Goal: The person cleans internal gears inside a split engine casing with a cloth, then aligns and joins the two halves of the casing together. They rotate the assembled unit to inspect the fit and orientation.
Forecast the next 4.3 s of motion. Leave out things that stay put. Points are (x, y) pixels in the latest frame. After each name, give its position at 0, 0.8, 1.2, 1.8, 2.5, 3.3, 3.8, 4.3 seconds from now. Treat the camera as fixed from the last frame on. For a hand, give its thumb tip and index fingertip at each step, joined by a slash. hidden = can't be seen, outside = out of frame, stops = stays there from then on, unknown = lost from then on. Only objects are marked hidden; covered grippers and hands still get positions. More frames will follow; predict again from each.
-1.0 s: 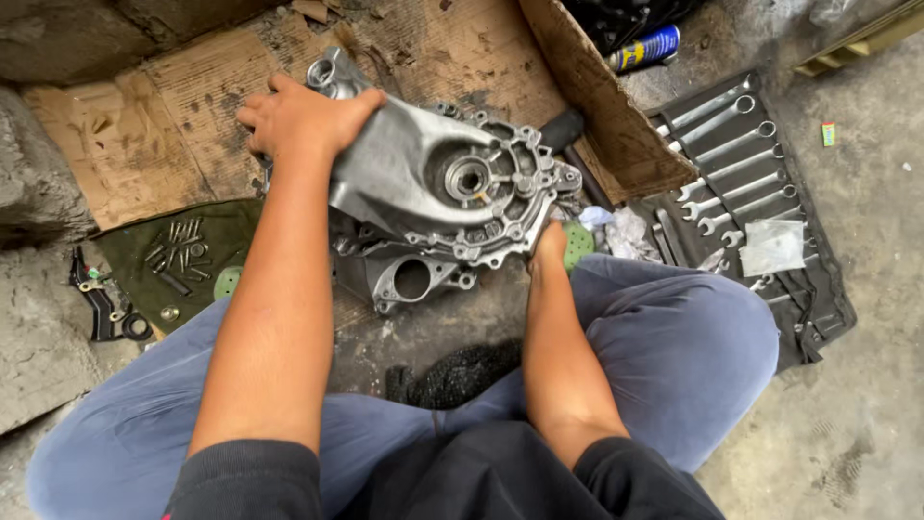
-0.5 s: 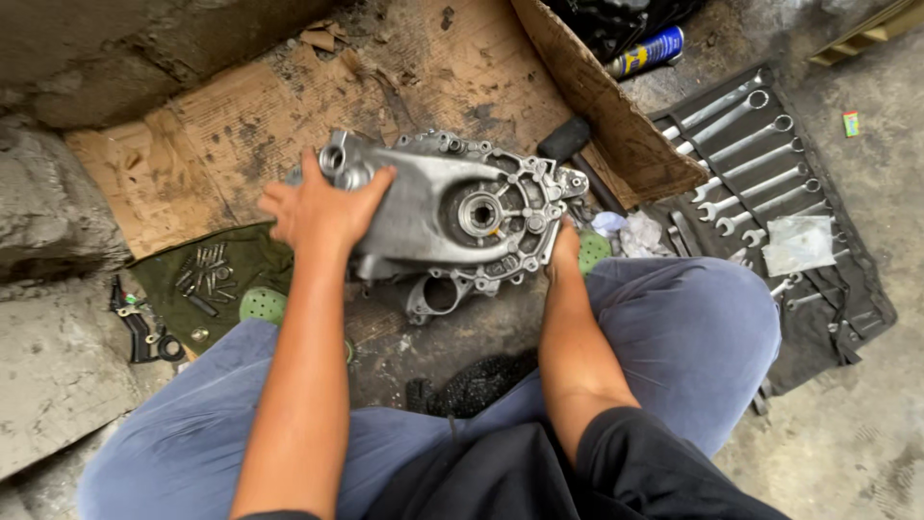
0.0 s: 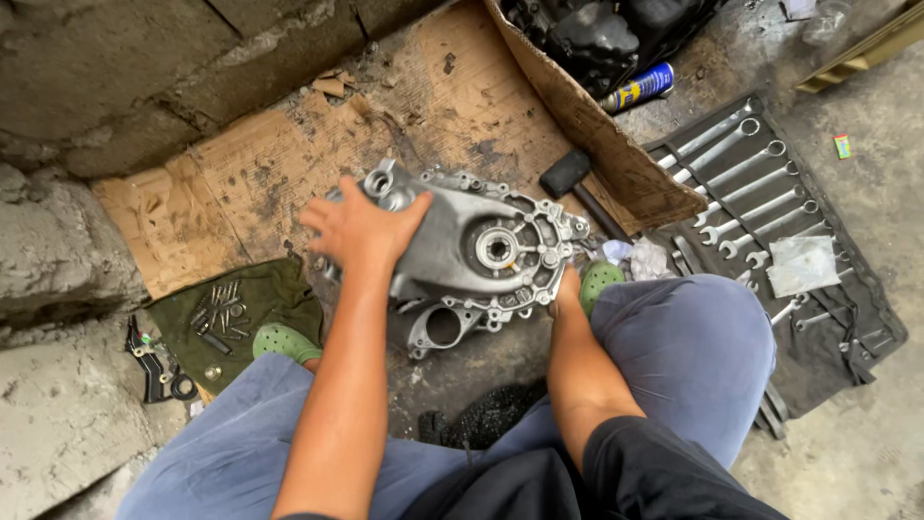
silver metal gearbox casing: (450, 248) (456, 271) (453, 278) (451, 285) (436, 285) (422, 285) (408, 294) (410, 296)
left hand: (427, 200)/(349, 187) (430, 287)/(383, 272) (450, 336)/(466, 348) (423, 316)/(449, 293) (392, 323)/(420, 308) (387, 331)/(417, 320) (352, 329)/(371, 320) (332, 328)/(350, 318)
right hand: (566, 235)/(540, 239) (554, 251)/(531, 257) (538, 256)/(515, 264) (523, 273)/(501, 283) (513, 304)/(494, 316) (488, 260)/(509, 263) (487, 265)/(504, 272) (482, 262)/(498, 261)

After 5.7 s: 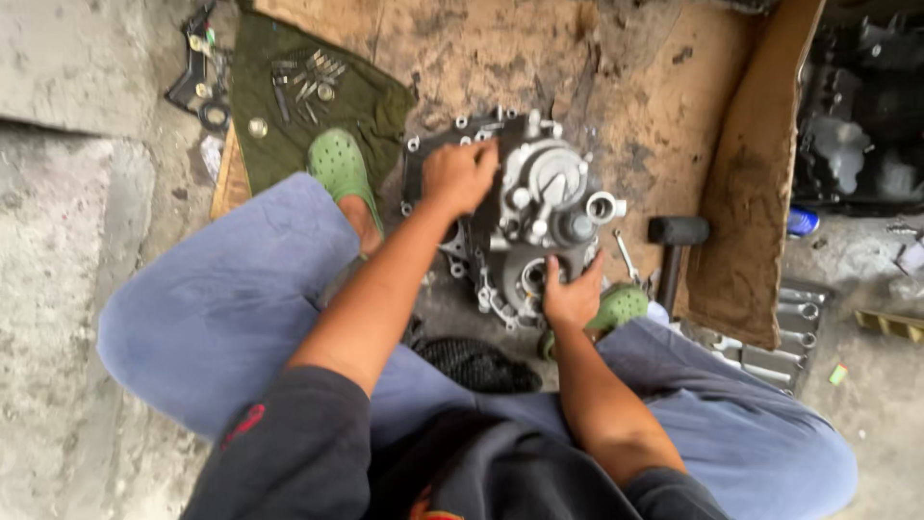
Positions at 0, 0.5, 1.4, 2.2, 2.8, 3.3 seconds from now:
left hand: (495, 140)/(491, 147) (411, 117)/(423, 134) (486, 137)/(448, 167) (472, 133)/(439, 166) (464, 154)/(433, 184) (456, 175)/(428, 204)
right hand: (547, 253)/(609, 245) (642, 183)/(620, 164) (620, 193)/(600, 179) (606, 190)/(592, 174) (600, 214)/(593, 188) (600, 242)/(591, 213)

